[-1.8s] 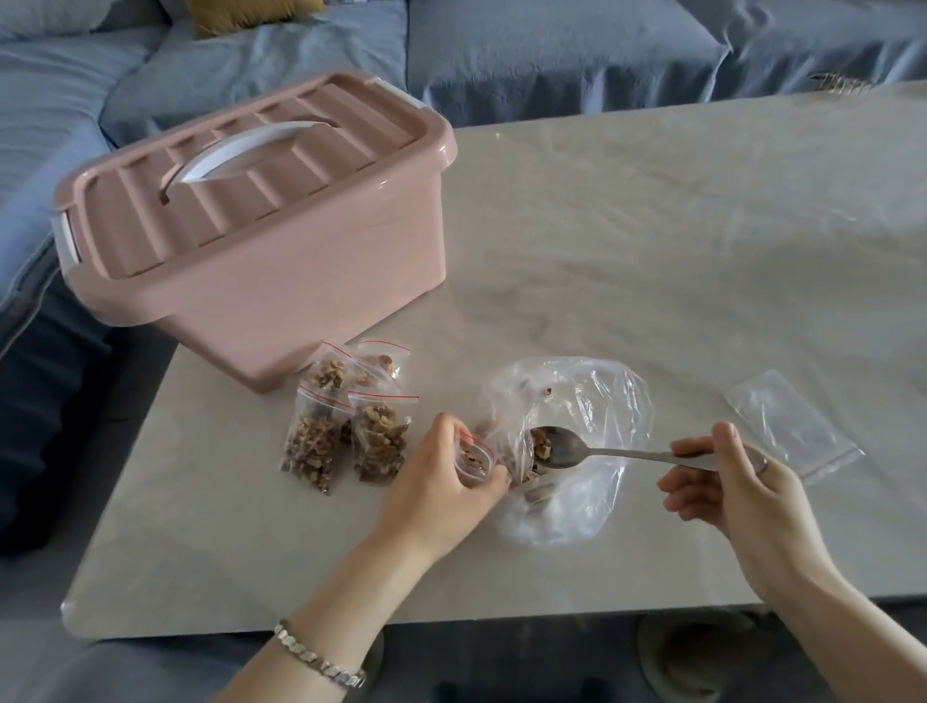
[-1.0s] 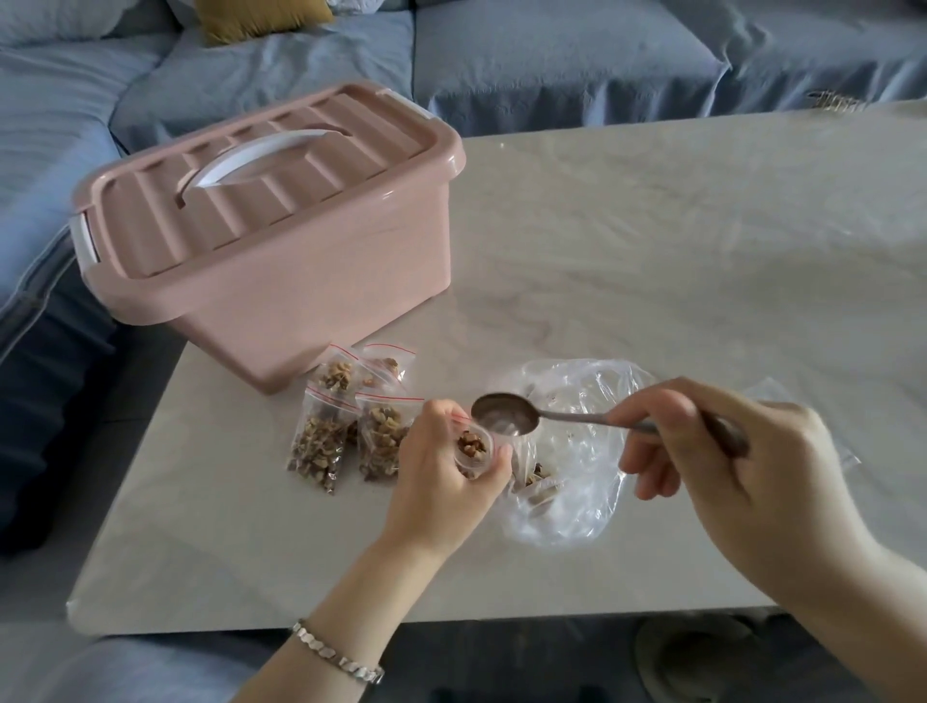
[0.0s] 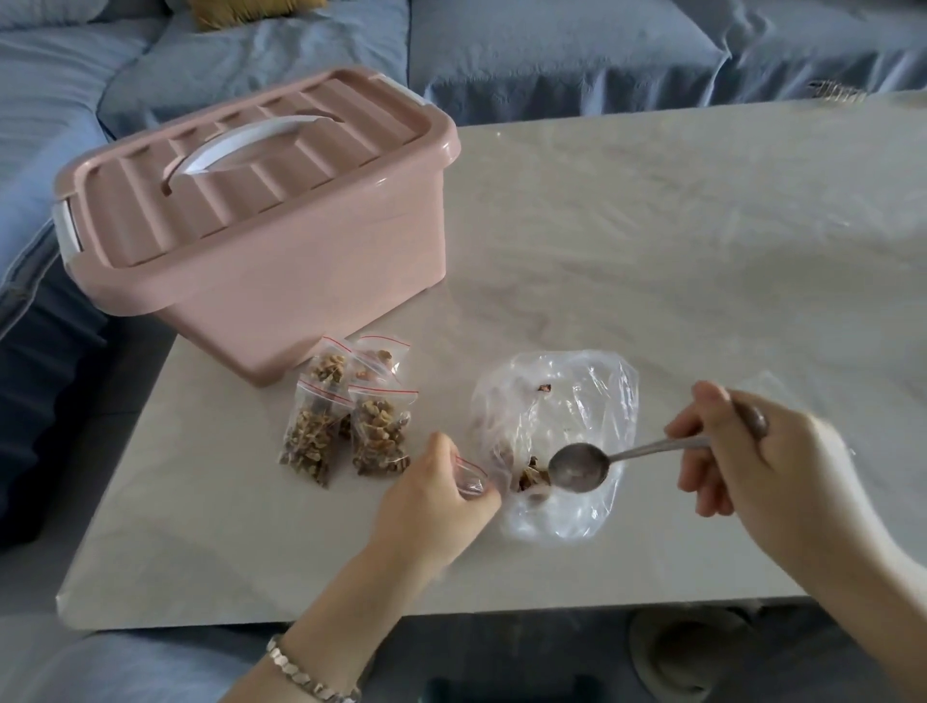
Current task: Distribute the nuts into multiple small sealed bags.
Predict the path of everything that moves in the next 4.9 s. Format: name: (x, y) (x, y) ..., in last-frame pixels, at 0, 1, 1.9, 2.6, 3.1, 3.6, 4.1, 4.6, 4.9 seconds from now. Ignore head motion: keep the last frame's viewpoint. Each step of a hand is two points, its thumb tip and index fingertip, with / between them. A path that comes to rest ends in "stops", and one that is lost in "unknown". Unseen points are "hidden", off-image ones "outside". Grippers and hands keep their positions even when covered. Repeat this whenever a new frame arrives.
metal spoon: (655, 448) (649, 463) (642, 394) (451, 457) (599, 449) (575, 433) (618, 440) stops
small red-striped zip bag: (468, 478) (486, 452) (475, 452) (475, 460) (422, 435) (331, 450) (345, 459) stops
small red-striped zip bag: (782, 403) (782, 403) (782, 403) (782, 403) (782, 403) (782, 403) (782, 403) (798, 395) (683, 373)
left hand: (502, 466)/(462, 457) (505, 437)/(479, 427) (517, 448)/(484, 422) (521, 455)/(483, 426) (468, 426)/(433, 411) (386, 435)/(344, 426) (435, 409)/(389, 360) (560, 428)/(564, 419) (654, 408)/(604, 390)
right hand: (702, 386)/(667, 437) (713, 436)/(664, 464) (743, 319)/(690, 377) (581, 387)/(554, 421) (639, 472)/(623, 466) (632, 484)/(614, 455) (677, 427)/(667, 408) (789, 426)/(786, 428) (652, 408)/(654, 422)

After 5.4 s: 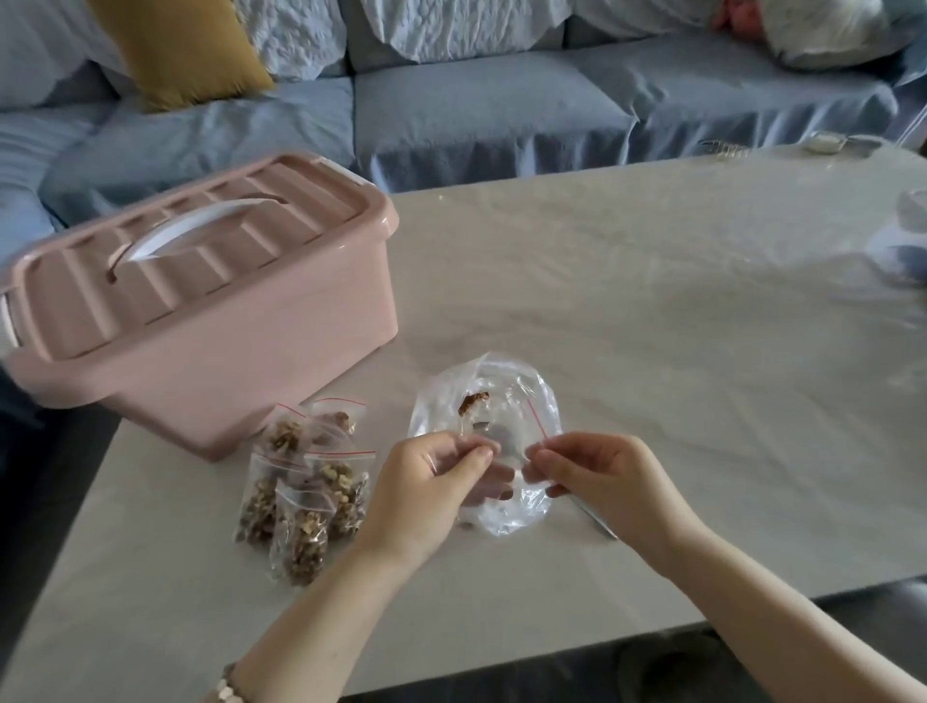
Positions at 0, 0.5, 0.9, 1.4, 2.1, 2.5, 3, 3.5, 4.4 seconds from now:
small red-striped zip bag: (507, 442) (482, 420) (469, 425) (473, 436) (476, 446) (490, 453) (475, 423) (473, 406) (473, 428)
left hand: (487, 450)/(504, 454) (510, 419)/(498, 439) (484, 420)/(512, 430) (496, 426)/(499, 454) (496, 435)/(508, 460) (493, 442)/(506, 480) (457, 420)/(428, 446) (527, 440)/(483, 353) (491, 458)/(457, 367)
right hand: (529, 452)/(520, 461) (500, 432)/(492, 431) (491, 443)/(478, 429) (467, 464)/(467, 459) (477, 462)/(473, 479) (490, 451)/(494, 478) (515, 409)/(513, 429) (495, 411)/(496, 410) (499, 403)/(484, 425)

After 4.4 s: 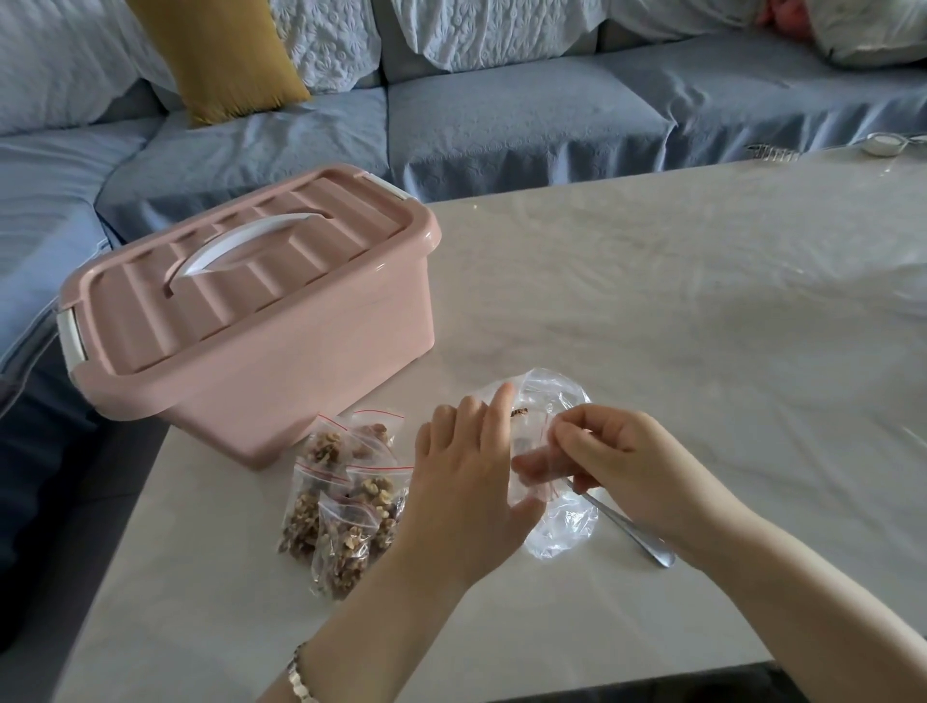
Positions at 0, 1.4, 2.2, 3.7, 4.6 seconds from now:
metal spoon: (597, 504) (591, 482) (578, 408) (598, 459) (640, 422)
small red-striped zip bag: (530, 457) (465, 499) (463, 393) (459, 398) (457, 460)
left hand: (539, 482)/(503, 386) (489, 485)/(457, 477) (503, 392)/(484, 389) (505, 416)/(491, 408) (491, 457)/(464, 441)
right hand: (550, 426)/(535, 450) (631, 508)/(619, 493) (607, 403)/(600, 421) (632, 469)/(608, 474) (687, 419)/(681, 438)

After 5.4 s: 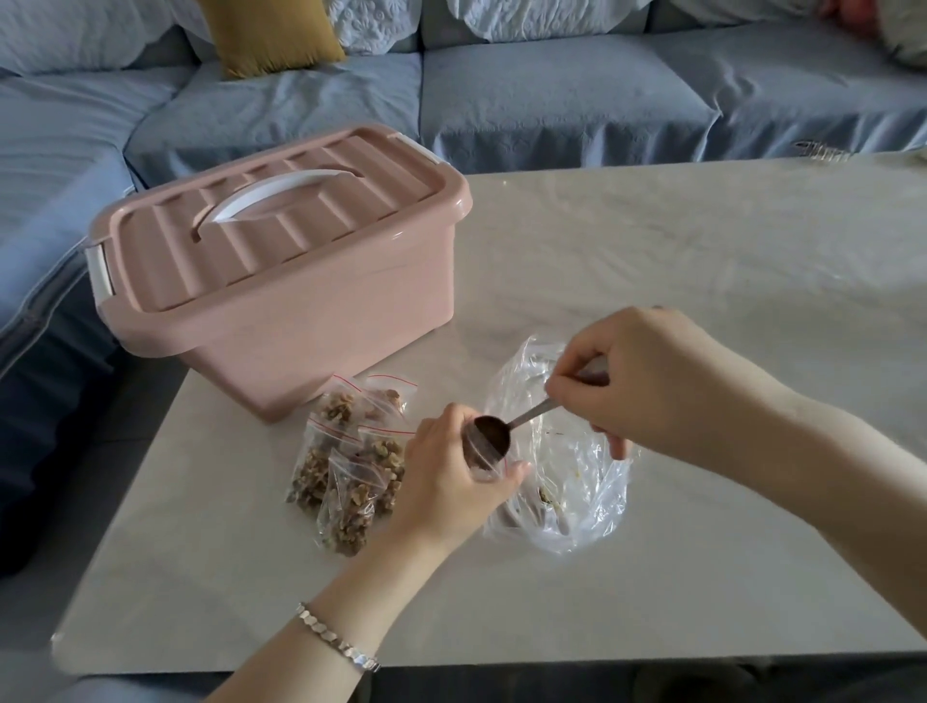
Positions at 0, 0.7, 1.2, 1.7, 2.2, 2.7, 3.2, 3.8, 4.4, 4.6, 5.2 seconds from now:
metal spoon: (539, 409) (683, 446) (753, 369) (672, 453) (684, 444) (729, 437) (721, 447) (742, 459) (686, 419) (787, 366) (675, 441)
large clear plastic bag of nuts: (558, 449) (558, 449) (560, 446) (559, 416) (577, 411) (590, 398) (594, 405) (601, 431) stops
small red-striped zip bag: (484, 455) (477, 475) (472, 490) (472, 490) (472, 490) (472, 490) (472, 490) (472, 490) (472, 490) (472, 490) hidden
left hand: (531, 463)/(489, 437) (528, 420)/(481, 338) (529, 413)/(504, 404) (539, 362)/(539, 367) (541, 347)/(534, 378) (501, 367)/(502, 359) (514, 390)/(518, 400) (501, 442)/(524, 385) (540, 428)/(535, 379) (466, 445)/(452, 382) (499, 488)/(449, 421)
right hand: (549, 370)/(555, 403) (706, 422)/(713, 455) (756, 288)/(742, 349) (550, 416)/(586, 404) (581, 414)/(607, 410) (651, 373)/(674, 376) (649, 396)/(662, 394) (623, 403)/(646, 372) (637, 408)/(643, 434) (814, 286)/(765, 339) (710, 410)/(686, 435)

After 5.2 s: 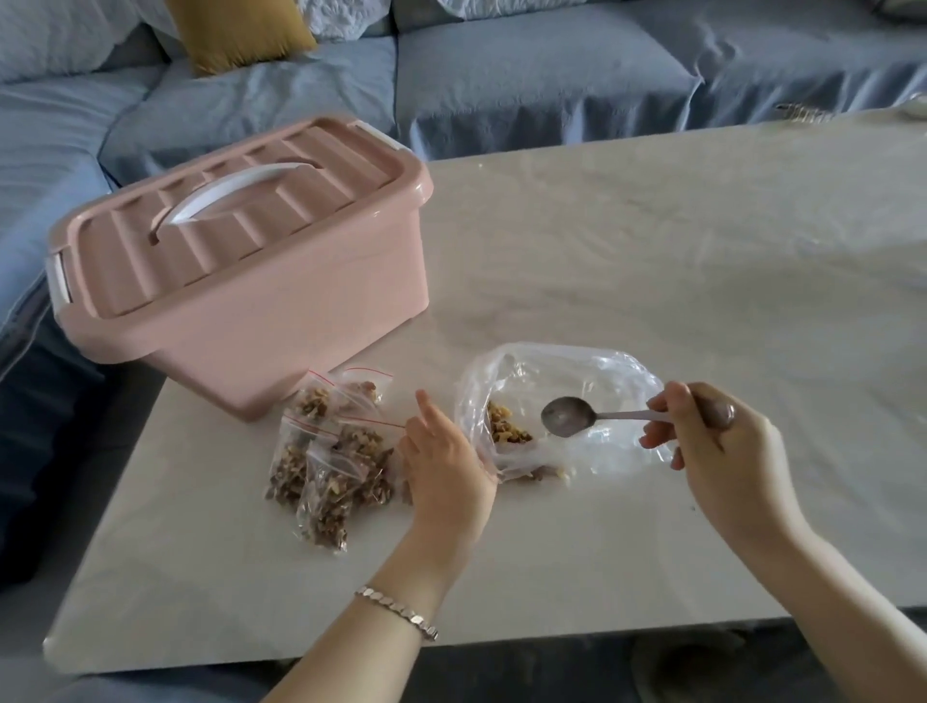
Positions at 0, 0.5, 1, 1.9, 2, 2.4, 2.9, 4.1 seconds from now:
metal spoon: (637, 416) (625, 442) (623, 445) (610, 451) (600, 455) (591, 471) (668, 418) (651, 432)
small red-striped zip bag: hidden hidden (430, 510) (447, 473) (457, 457) (448, 462) (490, 424) (444, 483)
left hand: (477, 472)/(424, 410) (455, 453)/(399, 402) (407, 523)/(420, 511) (487, 463)/(451, 447) (500, 443)/(465, 432) (499, 441)/(461, 438) (515, 409)/(501, 399) (478, 470)/(447, 454)
right hand: (671, 383)/(647, 410) (660, 425)/(635, 443) (659, 428)/(632, 442) (644, 437)/(618, 449) (630, 444)/(606, 455) (619, 456)/(593, 465) (734, 385)/(696, 411) (686, 386)/(663, 422)

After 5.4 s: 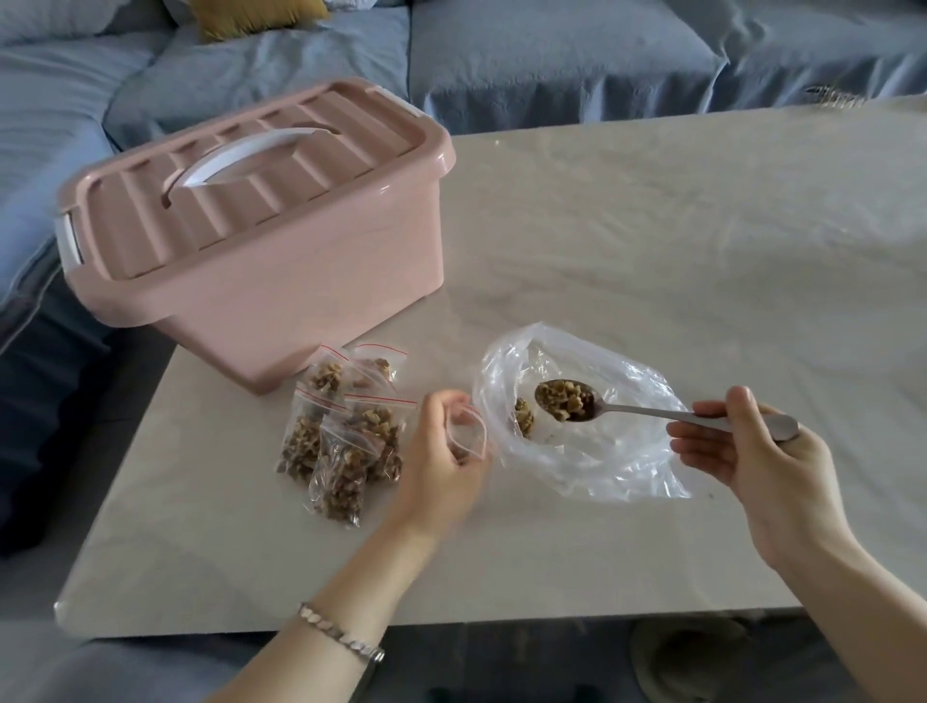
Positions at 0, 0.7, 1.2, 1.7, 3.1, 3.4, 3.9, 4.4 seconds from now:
metal spoon: (665, 413) (602, 393) (525, 418) (652, 420) (662, 400) (569, 393) (538, 409) (669, 440)
small red-striped zip bag: (465, 438) (487, 454) (487, 456) (466, 434) (467, 459) (471, 459) (472, 464) (493, 504)
left hand: (491, 434)/(478, 400) (524, 455)/(486, 419) (525, 449)/(491, 426) (503, 420)/(463, 411) (503, 461)/(475, 432) (507, 461)/(473, 433) (509, 459)/(473, 427) (526, 461)/(492, 457)
right hand: (731, 385)/(691, 412) (649, 320)/(622, 370) (513, 393)/(531, 422) (696, 410)/(666, 420) (737, 340)/(693, 388) (600, 317)/(575, 376) (543, 380)/(532, 409) (736, 427)/(668, 432)

